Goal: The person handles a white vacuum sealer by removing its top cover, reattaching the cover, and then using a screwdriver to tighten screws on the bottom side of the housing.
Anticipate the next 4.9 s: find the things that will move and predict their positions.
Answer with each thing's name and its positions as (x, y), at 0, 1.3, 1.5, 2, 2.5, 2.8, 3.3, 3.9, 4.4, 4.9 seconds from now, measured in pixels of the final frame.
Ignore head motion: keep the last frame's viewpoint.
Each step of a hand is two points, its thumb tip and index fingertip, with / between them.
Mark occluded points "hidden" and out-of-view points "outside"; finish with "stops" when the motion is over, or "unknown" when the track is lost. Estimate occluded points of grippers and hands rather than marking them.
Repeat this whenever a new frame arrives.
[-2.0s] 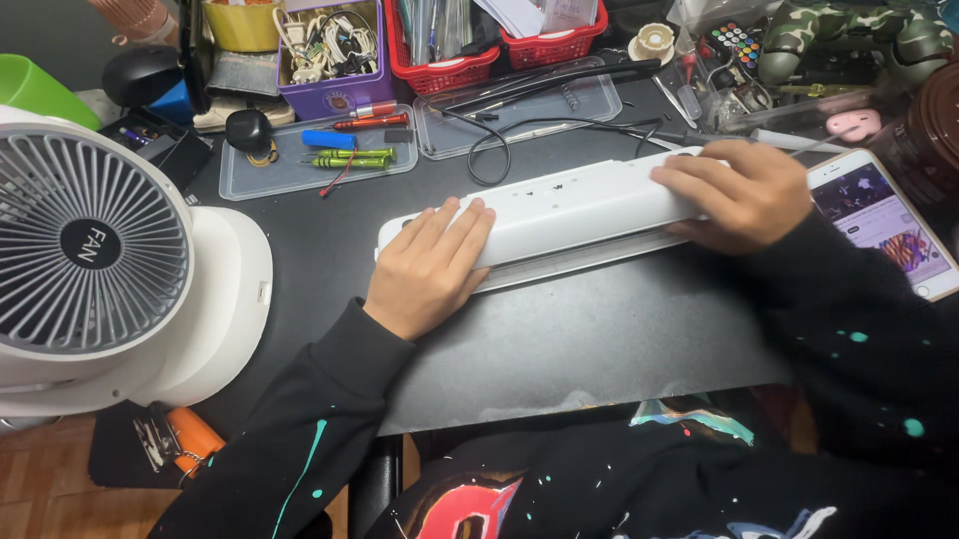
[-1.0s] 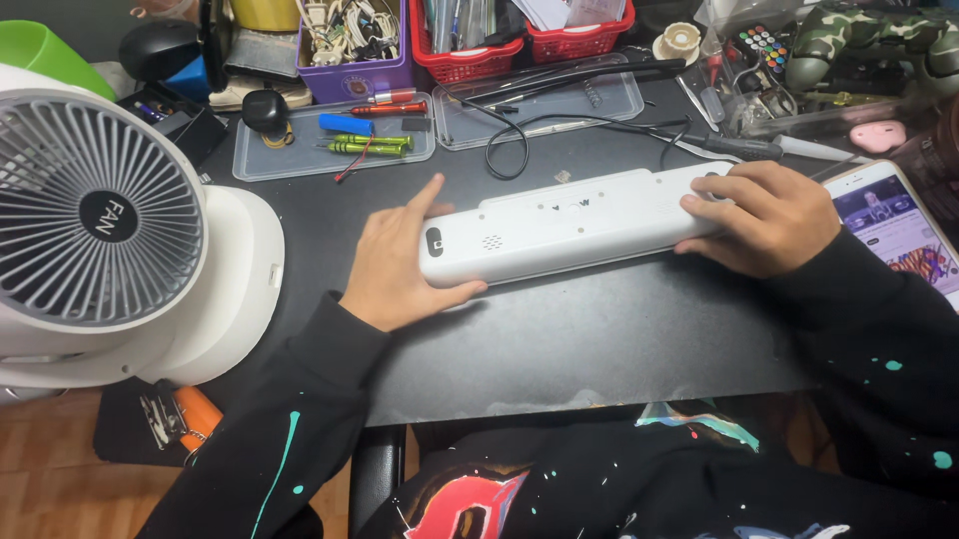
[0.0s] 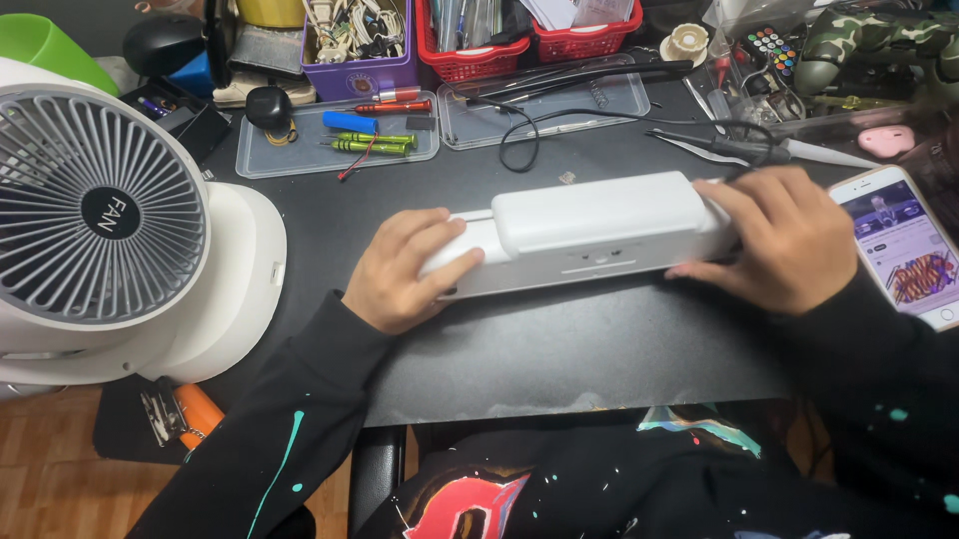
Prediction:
white vacuum sealer: (581, 237) (592, 241) (596, 233) (601, 229) (609, 227) stops
red precision screwdriver: hidden hidden hidden hidden (454, 159) (453, 167) (461, 169) (452, 186) (464, 153) (458, 165)
left hand: (461, 260)/(478, 252) (493, 295)/(478, 224) (498, 292)/(481, 218) (487, 299)/(479, 202) (480, 293)/(483, 202) stops
right hand: (662, 270)/(704, 183) (689, 262)/(702, 186) (699, 256)/(696, 177) (619, 168)/(590, 160) (427, 175)/(419, 122) (441, 181)/(420, 143) (445, 181)/(432, 141) (438, 194)/(417, 167) (449, 158)/(435, 113) (438, 177)/(424, 137)

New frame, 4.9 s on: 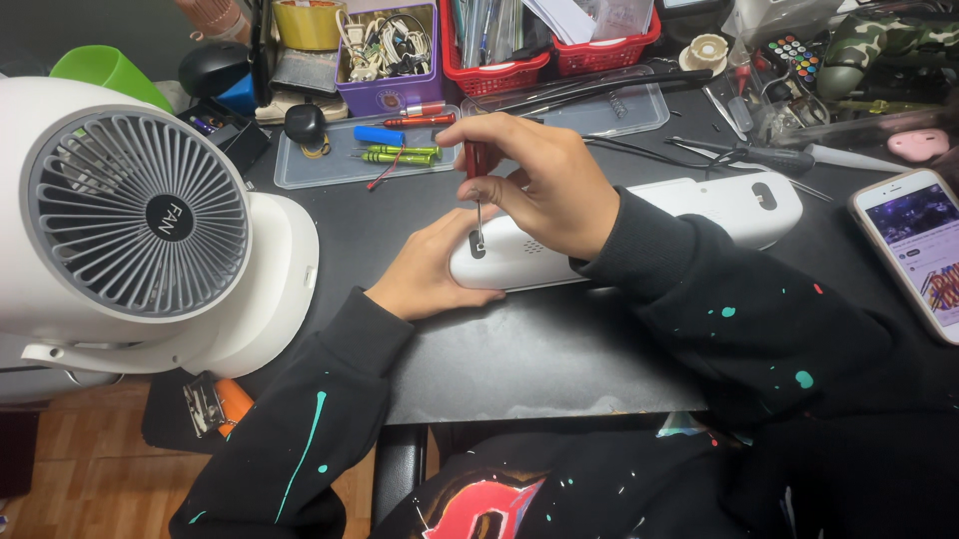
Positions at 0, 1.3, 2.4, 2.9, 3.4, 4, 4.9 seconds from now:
red precision screwdriver: (477, 171) (468, 190) (467, 181) (473, 182) stops
left hand: (498, 297)/(499, 210) (498, 296)/(499, 213) (495, 297)/(505, 204) (485, 283)/(489, 226) stops
right hand: (458, 182)/(445, 144) (463, 191)/(422, 165) (463, 186)/(426, 139) (467, 179)/(437, 160) (466, 188)/(437, 160) (464, 185)/(433, 152) (477, 182)/(435, 148)

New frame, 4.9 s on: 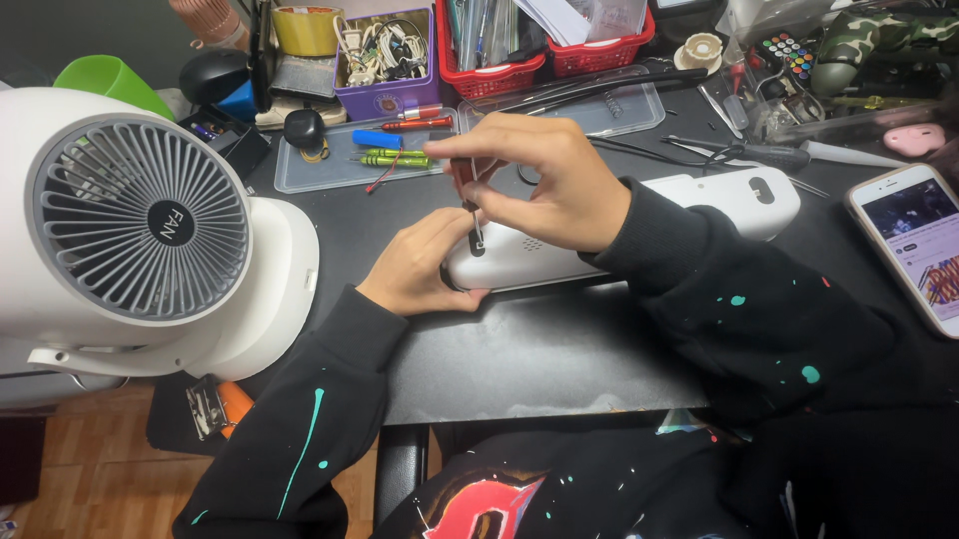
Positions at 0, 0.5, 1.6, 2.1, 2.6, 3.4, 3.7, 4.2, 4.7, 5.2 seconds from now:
right hand: (470, 183)/(427, 150) (476, 177)/(429, 143) (482, 181)/(426, 153) (459, 193)/(430, 163) (458, 188)/(432, 162) (462, 195)/(433, 170) (463, 189)/(434, 166) (478, 185)/(429, 162) (458, 189)/(436, 171) (460, 199)/(425, 178)

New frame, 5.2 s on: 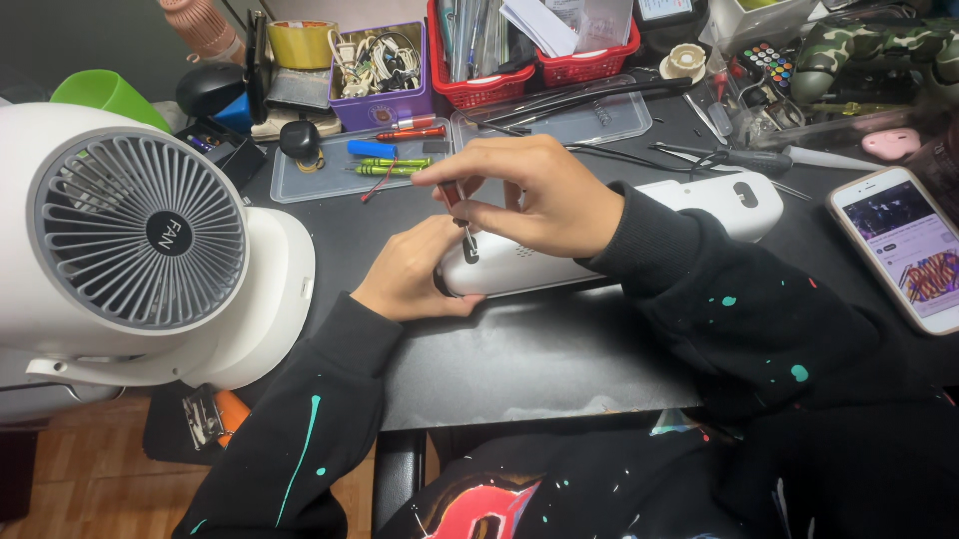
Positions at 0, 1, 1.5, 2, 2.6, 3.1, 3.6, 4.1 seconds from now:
right hand: (452, 205)/(418, 185) (458, 208)/(417, 182) (449, 217)/(438, 185) (447, 209)/(439, 177) (462, 204)/(425, 183) (455, 206)/(443, 184) stops

